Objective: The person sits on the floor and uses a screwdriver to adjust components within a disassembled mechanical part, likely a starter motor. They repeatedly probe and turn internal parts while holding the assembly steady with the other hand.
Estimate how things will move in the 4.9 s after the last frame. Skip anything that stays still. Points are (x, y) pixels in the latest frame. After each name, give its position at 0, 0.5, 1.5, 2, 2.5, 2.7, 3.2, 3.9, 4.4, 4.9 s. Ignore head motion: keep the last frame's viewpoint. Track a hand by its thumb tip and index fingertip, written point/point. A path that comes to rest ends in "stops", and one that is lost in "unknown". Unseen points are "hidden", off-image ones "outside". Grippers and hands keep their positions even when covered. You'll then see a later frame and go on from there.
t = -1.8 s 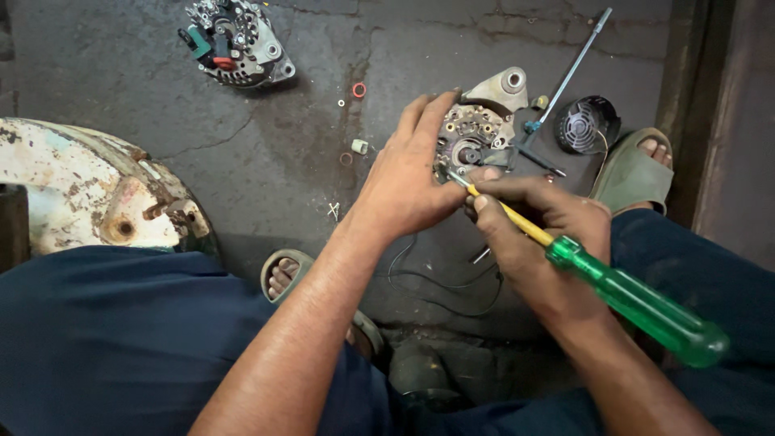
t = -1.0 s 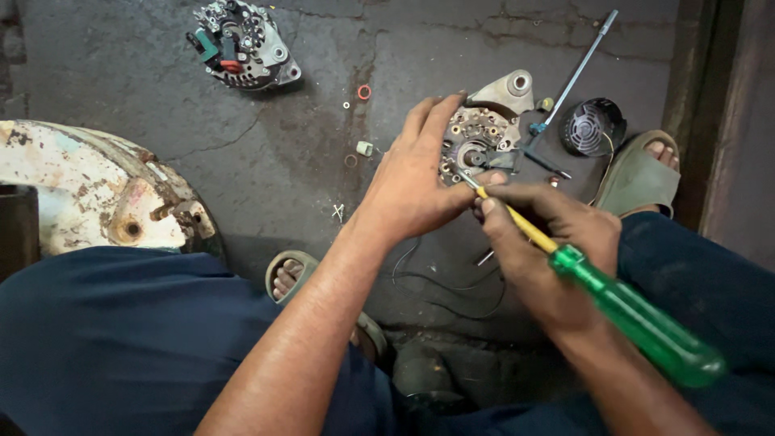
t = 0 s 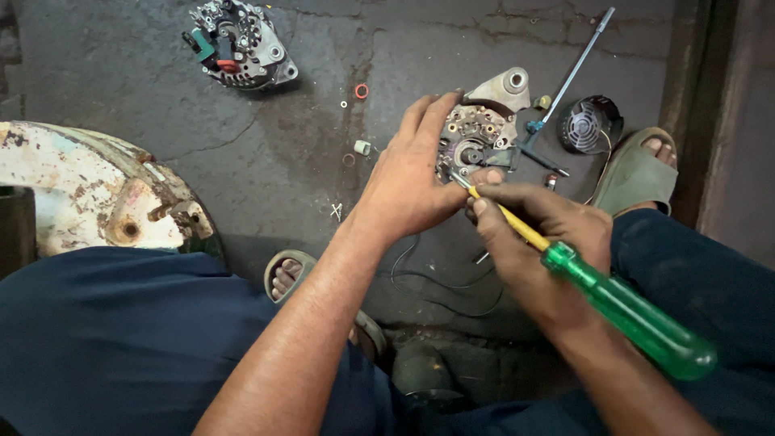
screwdriver with green handle and yellow shaft: (573, 268) (570, 268) (557, 286) (567, 265) (608, 240) (601, 245) (602, 243) (622, 221) stops
left hand: (495, 179)/(448, 90) (497, 180)/(448, 89) (482, 183)/(451, 90) (461, 181)/(451, 90) (469, 180)/(446, 93) (466, 181)/(447, 91) (464, 185)/(451, 87) (469, 209)/(451, 89) (462, 219)/(454, 92) (449, 203)/(457, 93)
right hand: (481, 206)/(482, 182) (482, 206)/(484, 184) (469, 215)/(480, 191) (457, 188)/(465, 161) (470, 183)/(467, 165) (468, 183)/(464, 163) (469, 183)/(464, 168) (481, 178)/(472, 168) stops

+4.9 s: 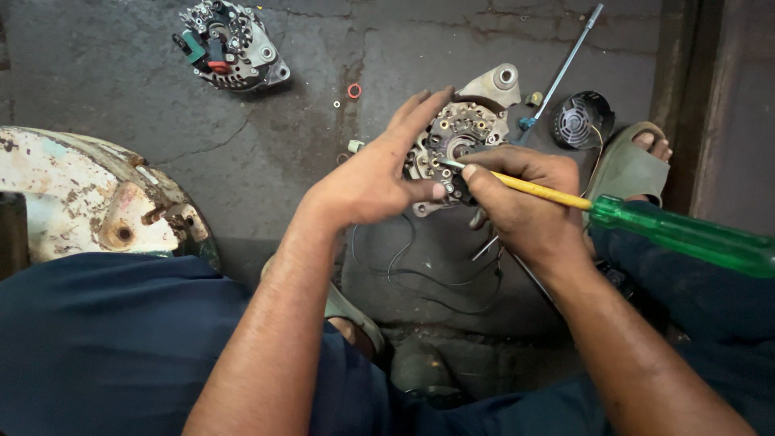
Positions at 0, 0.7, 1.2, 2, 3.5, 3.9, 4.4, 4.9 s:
screwdriver with green handle and yellow shaft: (609, 212) (581, 245) (582, 241) (579, 245) (577, 245) (584, 245) stops
left hand: (441, 198)/(446, 89) (457, 202)/(443, 83) (453, 207)/(441, 87) stops
right hand: (473, 173)/(466, 161) (458, 182)/(456, 165) (459, 177)/(454, 166) (458, 177)/(453, 167) (457, 178)/(452, 165) (460, 177)/(454, 170) stops

